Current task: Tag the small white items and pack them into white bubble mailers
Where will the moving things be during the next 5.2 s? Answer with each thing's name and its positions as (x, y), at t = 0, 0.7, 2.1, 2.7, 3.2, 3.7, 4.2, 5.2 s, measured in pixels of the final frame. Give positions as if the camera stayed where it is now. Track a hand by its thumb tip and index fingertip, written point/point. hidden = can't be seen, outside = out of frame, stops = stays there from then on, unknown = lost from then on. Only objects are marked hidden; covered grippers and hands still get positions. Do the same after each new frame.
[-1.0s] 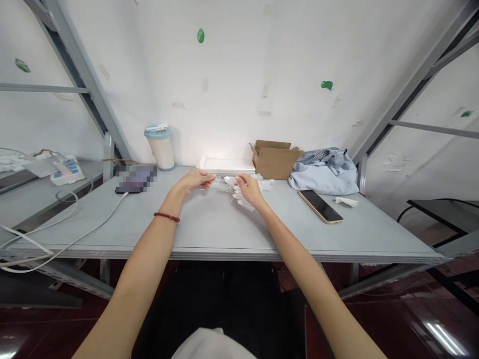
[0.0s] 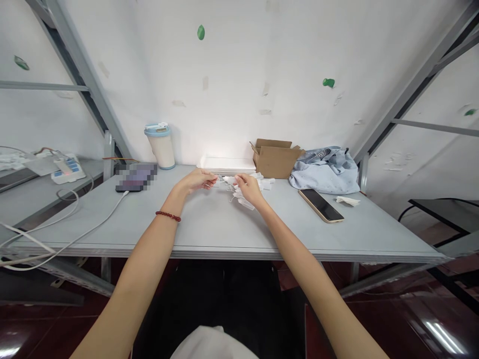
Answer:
small white tag with string loop: (230, 179) (230, 181) (230, 183) (230, 184) (230, 182) (229, 178) (230, 180) (213, 183)
left hand: (222, 178)/(215, 182) (222, 178)/(216, 182) (227, 179)/(222, 181) (227, 180)/(222, 182) (225, 178)/(221, 181) (223, 174)/(219, 178) (220, 175)/(217, 177) (210, 175)/(206, 175)
right hand: (236, 176)/(233, 181) (236, 177)/(232, 181) (234, 182)/(232, 188) (234, 183)/(232, 191) (234, 180)/(230, 186) (234, 176)/(231, 181) (236, 177)/(233, 183) (234, 190)/(237, 193)

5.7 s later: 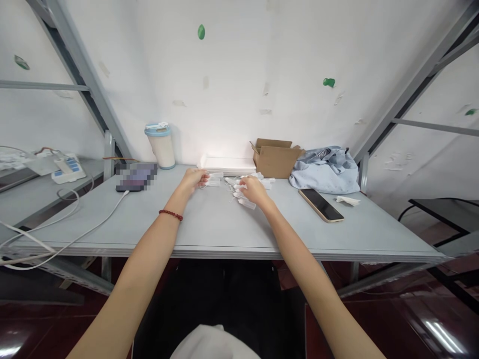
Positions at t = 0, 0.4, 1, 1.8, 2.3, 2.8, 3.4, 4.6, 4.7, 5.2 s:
left hand: (208, 174)/(208, 173) (211, 175)/(211, 175) (218, 178)/(215, 178) (227, 180)/(222, 181) (224, 176)/(223, 181) (227, 180)/(222, 181) stops
right hand: (242, 188)/(239, 186) (243, 189)/(239, 187) (241, 192)/(239, 189) (241, 173)/(239, 178) stops

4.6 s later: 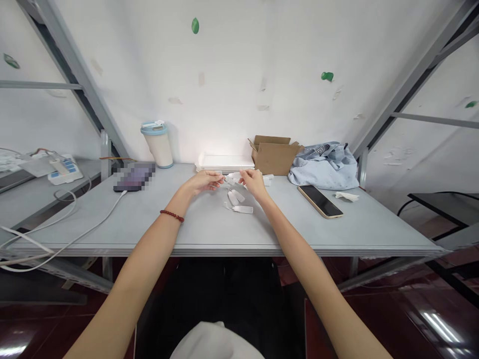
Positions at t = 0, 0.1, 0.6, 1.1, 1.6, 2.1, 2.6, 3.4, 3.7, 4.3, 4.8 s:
small white tag with string loop: (235, 176) (235, 176) (235, 177) (235, 176) (234, 177) (231, 178) (231, 178) (212, 182) (212, 182) (212, 182) hidden
left hand: (227, 177)/(224, 179) (227, 177)/(224, 179) (227, 177)/(224, 179) (228, 176)/(225, 179) (230, 177)/(226, 180) (228, 175)/(223, 179) (227, 176)/(221, 179) (204, 167)/(200, 170) (206, 174)/(201, 176) (211, 175)/(208, 177) (224, 173)/(222, 178)
right hand: (240, 169)/(240, 179) (240, 169)/(240, 179) (240, 169)/(242, 182) (240, 169)/(240, 180) (239, 171)/(240, 183) (235, 172)/(236, 183) (234, 172)/(234, 182) (230, 178)/(229, 180) (228, 181)/(225, 188) (234, 178)/(233, 180) (242, 168)/(245, 170)

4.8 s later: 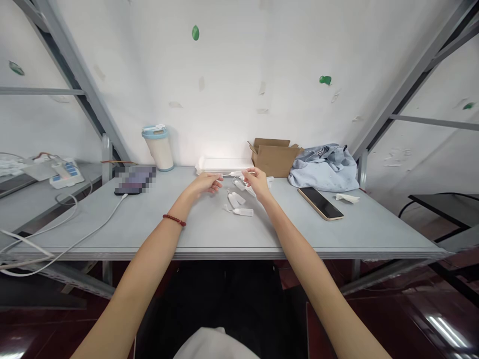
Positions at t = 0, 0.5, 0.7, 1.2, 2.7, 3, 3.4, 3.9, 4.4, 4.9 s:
right hand: (242, 171)/(245, 173) (243, 166)/(246, 177) (244, 166)/(247, 177) (244, 165)/(248, 177) (241, 169)/(243, 177) (240, 168)/(244, 177) (240, 169)/(243, 178) (234, 173)/(242, 179) (235, 176)/(244, 182) (236, 175)/(244, 183)

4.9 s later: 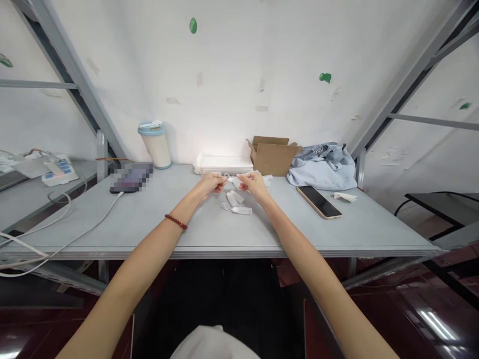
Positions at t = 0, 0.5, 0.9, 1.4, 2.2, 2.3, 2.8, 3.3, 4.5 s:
small white tag with string loop: (235, 179) (235, 177) (230, 177) (226, 182) (216, 188) (215, 189) (212, 188) (213, 188) hidden
left hand: (229, 180)/(225, 183) (223, 175)/(222, 178) (226, 177)/(220, 182) (222, 183)/(216, 186) (211, 188)/(204, 189) (210, 190)/(202, 191) (204, 186)/(198, 189) (212, 179)/(210, 182) (230, 177)/(229, 181)
right hand: (235, 173)/(243, 181) (237, 170)/(243, 179) (231, 177)/(237, 177) (230, 179)/(232, 184) (236, 184)/(240, 186) (236, 188)/(238, 189) (235, 194)/(239, 193) (234, 190)/(241, 193) (236, 180)/(235, 188)

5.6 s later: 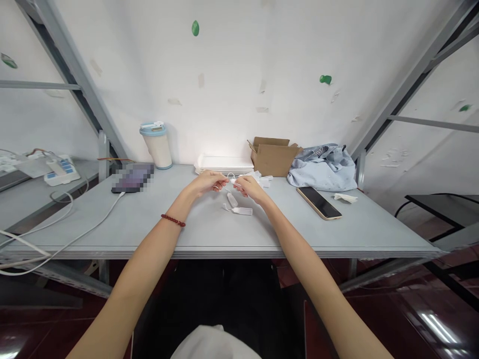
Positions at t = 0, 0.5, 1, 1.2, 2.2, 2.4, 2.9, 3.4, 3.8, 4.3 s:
small white tag with string loop: (234, 181) (237, 183) (236, 183) (233, 183) (214, 187) (213, 188) (213, 188) hidden hidden hidden
small white tag with string loop: (232, 200) (232, 200) (232, 200) (232, 200) (232, 200) (231, 200) (231, 195) (233, 184) (236, 180) (237, 181)
left hand: (230, 179)/(228, 183) (233, 182)/(230, 186) (234, 183)/(230, 187) (230, 175)/(225, 182) (212, 173)/(206, 176) (207, 176)/(201, 179) (205, 183)/(201, 182) (216, 176)/(214, 177) (228, 184)/(224, 187) (228, 181)/(222, 185)
right hand: (235, 182)/(236, 187) (237, 182)/(243, 188) (236, 181)/(241, 188) (233, 182)/(236, 188) (225, 193)/(233, 195) (226, 202)/(232, 196) (230, 200)/(237, 201) (232, 183)/(234, 187) (238, 173)/(239, 180) (239, 172)/(243, 180)

